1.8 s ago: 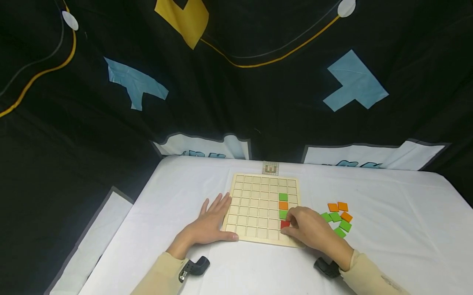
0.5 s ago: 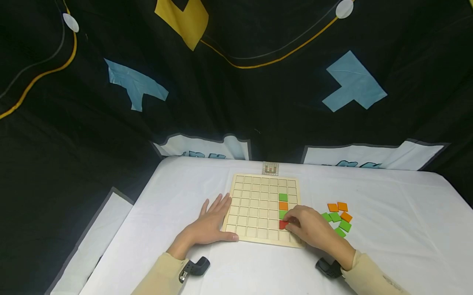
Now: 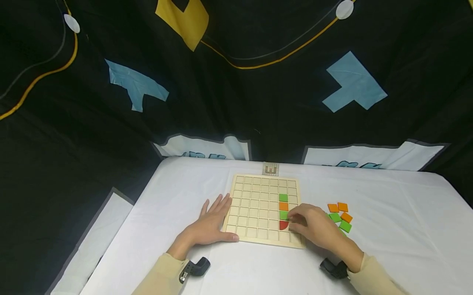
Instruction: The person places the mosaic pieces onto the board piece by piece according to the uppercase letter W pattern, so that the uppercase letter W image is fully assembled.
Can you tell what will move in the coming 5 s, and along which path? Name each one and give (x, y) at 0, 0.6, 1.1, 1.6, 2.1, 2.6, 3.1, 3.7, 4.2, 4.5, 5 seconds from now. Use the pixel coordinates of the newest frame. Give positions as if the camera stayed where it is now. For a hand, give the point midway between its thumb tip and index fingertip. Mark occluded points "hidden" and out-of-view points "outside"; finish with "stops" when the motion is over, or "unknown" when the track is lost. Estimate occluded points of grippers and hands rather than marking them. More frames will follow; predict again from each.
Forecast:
green square mosaic tile: (345, 226) (345, 226) (345, 226) (345, 226) (345, 226) (345, 226) (346, 226) (346, 225) (346, 222) (341, 221) (330, 223)
right hand: (282, 221) (306, 221) (325, 221) (338, 218) (339, 223) (340, 226) (342, 227) (343, 226) (342, 223) (337, 223) (326, 225)

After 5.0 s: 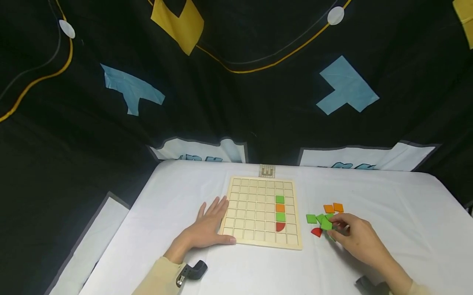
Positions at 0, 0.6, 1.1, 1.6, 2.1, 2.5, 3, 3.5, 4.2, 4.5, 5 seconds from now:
green square mosaic tile: (326, 225) (312, 226) (299, 226) (290, 224) (283, 223) (275, 225) (272, 225) stops
right hand: (322, 226) (306, 227) (295, 226) (285, 225) (278, 224) (272, 225) (268, 226) (267, 226) (266, 226) (269, 225) (284, 224)

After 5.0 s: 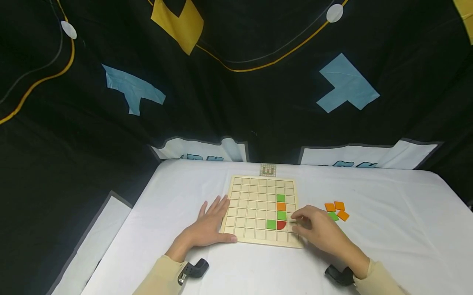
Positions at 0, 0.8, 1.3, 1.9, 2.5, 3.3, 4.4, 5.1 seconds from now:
orange square mosaic tile: (343, 216) (343, 216) (343, 216) (343, 216) (343, 215) (343, 216) (335, 210) (321, 210)
right hand: (285, 222) (317, 217) (330, 215) (339, 215) (338, 217) (339, 217) (331, 210) (316, 211)

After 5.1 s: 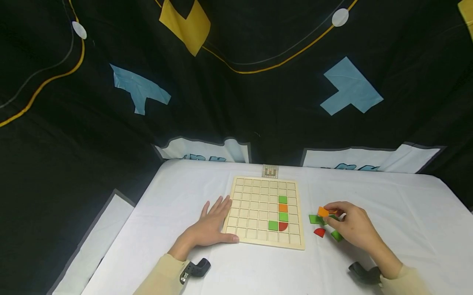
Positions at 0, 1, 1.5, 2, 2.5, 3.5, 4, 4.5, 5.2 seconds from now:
orange square mosaic tile: (323, 212) (297, 216) (285, 217) (276, 220) (268, 223) (263, 224) stops
right hand: (318, 213) (292, 216) (280, 218) (270, 221) (263, 222) (259, 223) (258, 224) (259, 223) (274, 217)

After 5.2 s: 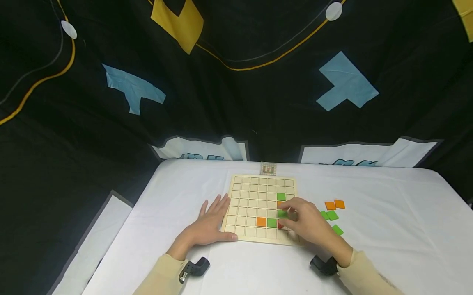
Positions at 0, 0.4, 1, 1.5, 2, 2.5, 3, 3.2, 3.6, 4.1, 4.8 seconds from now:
green square mosaic tile: (333, 216) (333, 216) (333, 216) (333, 216) (333, 216) (333, 216) (333, 216) (333, 217) (333, 215) (327, 211) (310, 211)
right hand: (273, 214) (289, 212) (311, 212) (321, 211) (324, 215) (327, 215) (328, 217) (328, 217) (328, 216) (321, 211) (304, 212)

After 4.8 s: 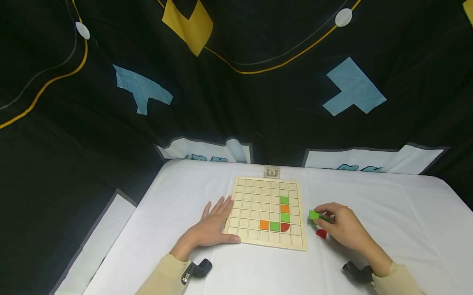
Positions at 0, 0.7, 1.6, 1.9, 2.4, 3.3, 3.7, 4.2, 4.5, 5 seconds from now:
green square mosaic tile: (314, 216) (295, 215) (274, 215) (270, 214) (266, 215) stops
right hand: (308, 216) (288, 215) (267, 215) (263, 215) (260, 215) (259, 215) (259, 214) (268, 211) (279, 211) (298, 210)

